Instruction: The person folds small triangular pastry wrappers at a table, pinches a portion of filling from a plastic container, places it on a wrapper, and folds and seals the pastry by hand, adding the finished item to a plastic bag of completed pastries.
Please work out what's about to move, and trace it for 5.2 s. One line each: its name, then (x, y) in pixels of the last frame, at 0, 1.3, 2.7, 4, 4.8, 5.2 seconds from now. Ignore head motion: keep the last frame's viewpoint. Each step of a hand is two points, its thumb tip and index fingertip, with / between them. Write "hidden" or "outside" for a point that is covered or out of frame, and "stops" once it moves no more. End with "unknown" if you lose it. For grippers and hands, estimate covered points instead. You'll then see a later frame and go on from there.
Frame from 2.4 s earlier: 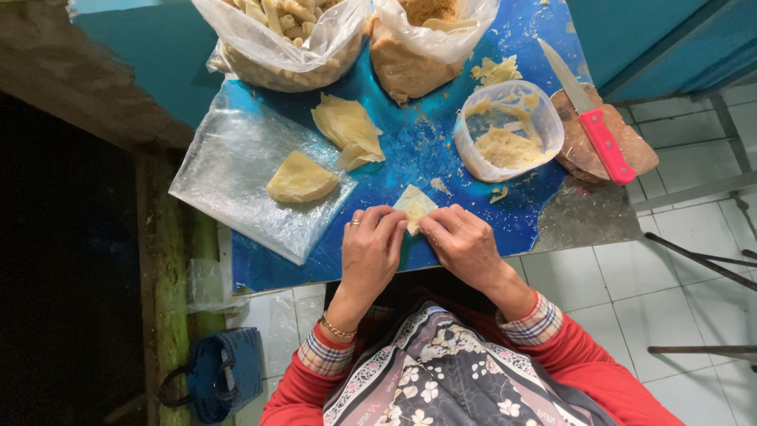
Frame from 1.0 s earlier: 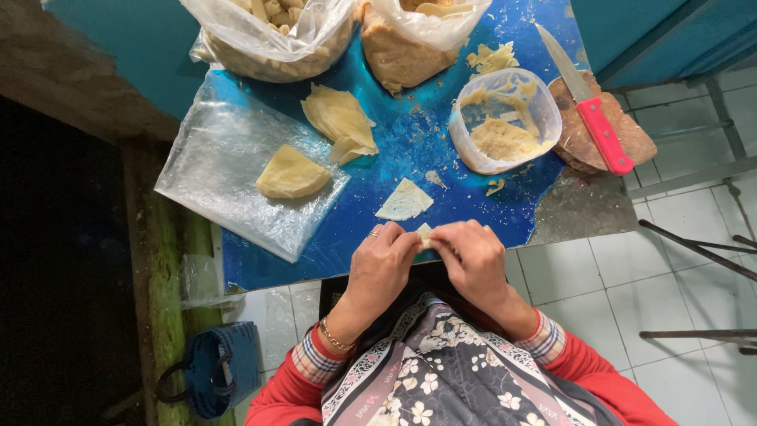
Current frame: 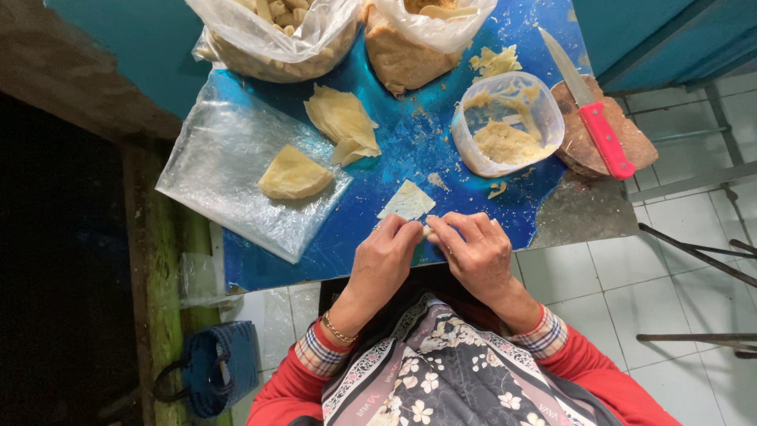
small white plastic spoon: (446, 13) (446, 13) (446, 13) (443, 22) (453, 9) (431, 183)
left hand: (417, 236)/(418, 233) (411, 238)/(406, 224) (401, 232)/(398, 212) (403, 237)/(398, 221) (395, 225)/(394, 214) (392, 215)/(394, 200)
right hand: (434, 238)/(430, 221) outside (442, 208)/(418, 186) (458, 26)/(471, 15) (480, 2)/(478, 8) (452, 170)/(454, 168)

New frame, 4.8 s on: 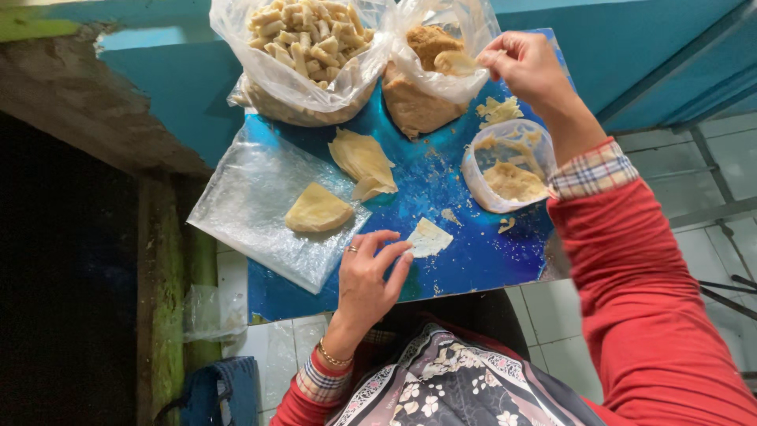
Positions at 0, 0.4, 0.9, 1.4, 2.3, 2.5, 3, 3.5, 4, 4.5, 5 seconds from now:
small white plastic spoon: (459, 63) (442, 217) (431, 229) (456, 194) (437, 62) stops
right hand: (483, 57)/(481, 62) (461, 206)/(463, 203) (455, 227)/(448, 220) (481, 180)/(478, 180) (443, 243)/(449, 235) (440, 244)/(444, 235) (426, 251)/(425, 240) (427, 253)/(433, 246) (428, 256)/(433, 252) (431, 263)/(434, 253) (435, 258)/(437, 244)

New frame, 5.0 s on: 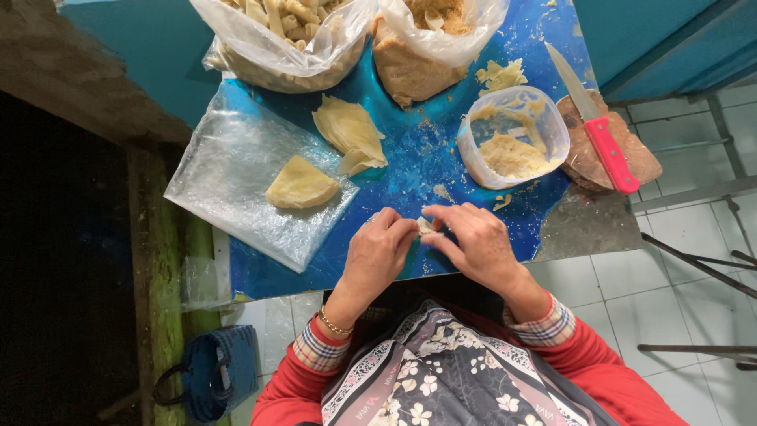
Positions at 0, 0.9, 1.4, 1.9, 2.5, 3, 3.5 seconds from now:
small triangular pastry wrapper: (425, 228) (416, 226) (414, 223) (416, 223) (449, 230) (461, 223) (431, 231)
small triangular pastry wrapper: hidden hidden (361, 142) (400, 178) (408, 234) (411, 230) (415, 226)
left hand: (415, 234)/(413, 229) (378, 185)/(379, 172) (342, 134)/(340, 131) (389, 175)/(384, 154) (394, 235)/(397, 222) (391, 196)/(386, 196) (395, 234)/(396, 229)
right hand: (428, 235)/(431, 221) (420, 234)/(423, 226) (417, 228)/(423, 223) (422, 230)/(426, 226) (453, 233)/(458, 228) (467, 230)/(470, 221) (438, 235)/(443, 229)

